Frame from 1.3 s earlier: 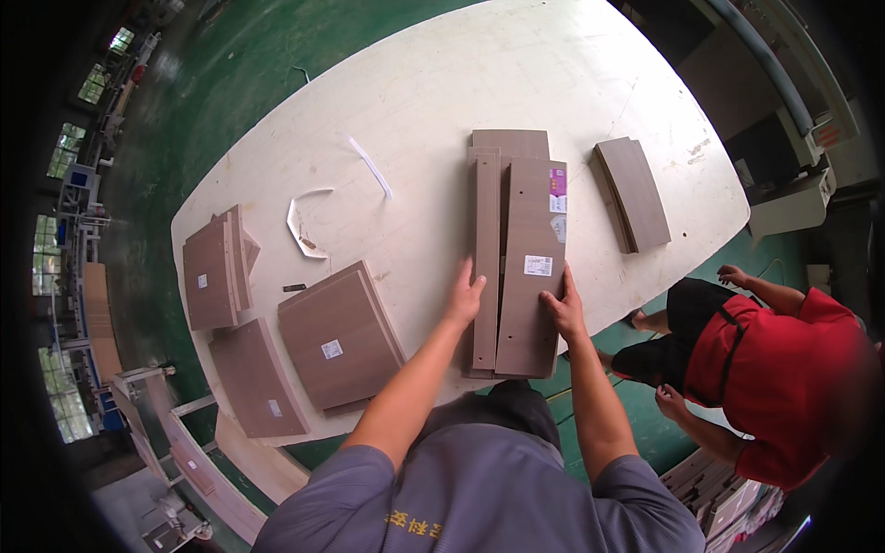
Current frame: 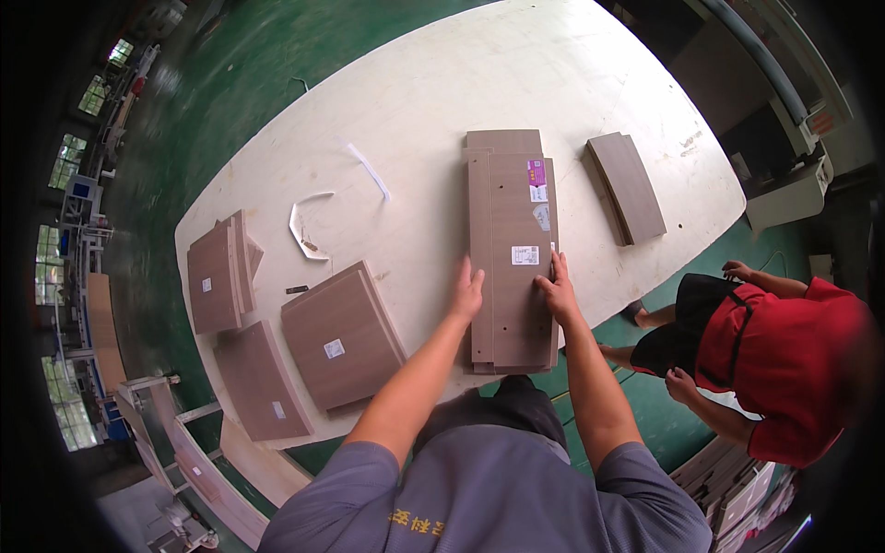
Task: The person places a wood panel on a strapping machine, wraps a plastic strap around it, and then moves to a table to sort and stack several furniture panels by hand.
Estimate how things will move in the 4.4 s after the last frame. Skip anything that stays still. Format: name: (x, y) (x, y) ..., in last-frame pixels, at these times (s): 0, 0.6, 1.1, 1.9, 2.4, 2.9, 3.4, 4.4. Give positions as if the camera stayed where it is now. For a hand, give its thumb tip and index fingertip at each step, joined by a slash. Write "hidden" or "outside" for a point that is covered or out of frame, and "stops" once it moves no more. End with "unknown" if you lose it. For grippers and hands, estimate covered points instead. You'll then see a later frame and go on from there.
left hand: (481, 270)/(468, 255) (473, 271)/(458, 261) (469, 273)/(456, 260) (497, 286)/(482, 273) (496, 294)/(485, 283) (474, 289)/(461, 269) (485, 295)/(467, 272) (488, 320)/(463, 304)
right hand: (538, 279)/(552, 248) (532, 280)/(543, 253) (530, 282)/(540, 255) (561, 284)/(565, 265) (555, 304)/(556, 287) (533, 294)/(542, 273) (541, 297)/(548, 274) (614, 334)/(602, 327)

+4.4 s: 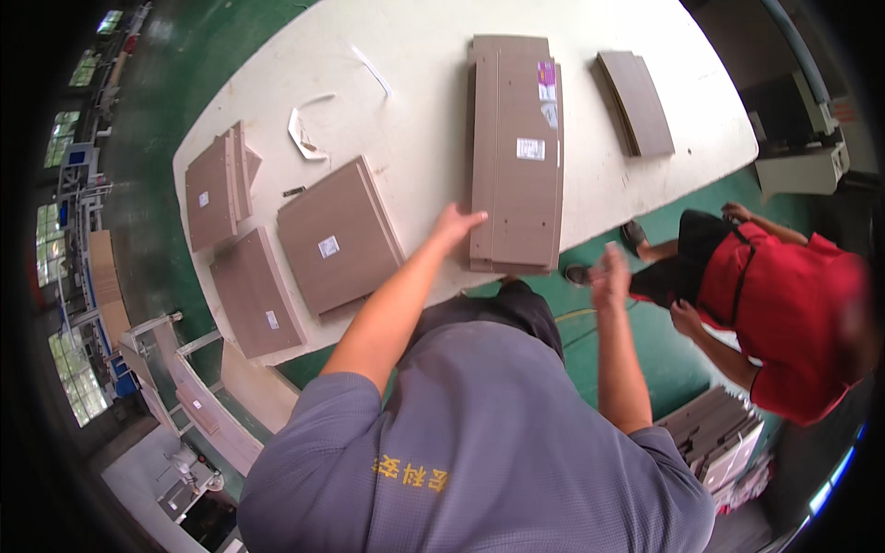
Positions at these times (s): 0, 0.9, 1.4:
stack of long brown wood panels: (517, 148) (548, 158) (553, 182)
left hand: (488, 214)/(464, 201) (535, 231)/(507, 224) (532, 229)/(510, 226)
right hand: (617, 239)/(605, 233) (555, 260)/(554, 259) (562, 292)/(562, 290)

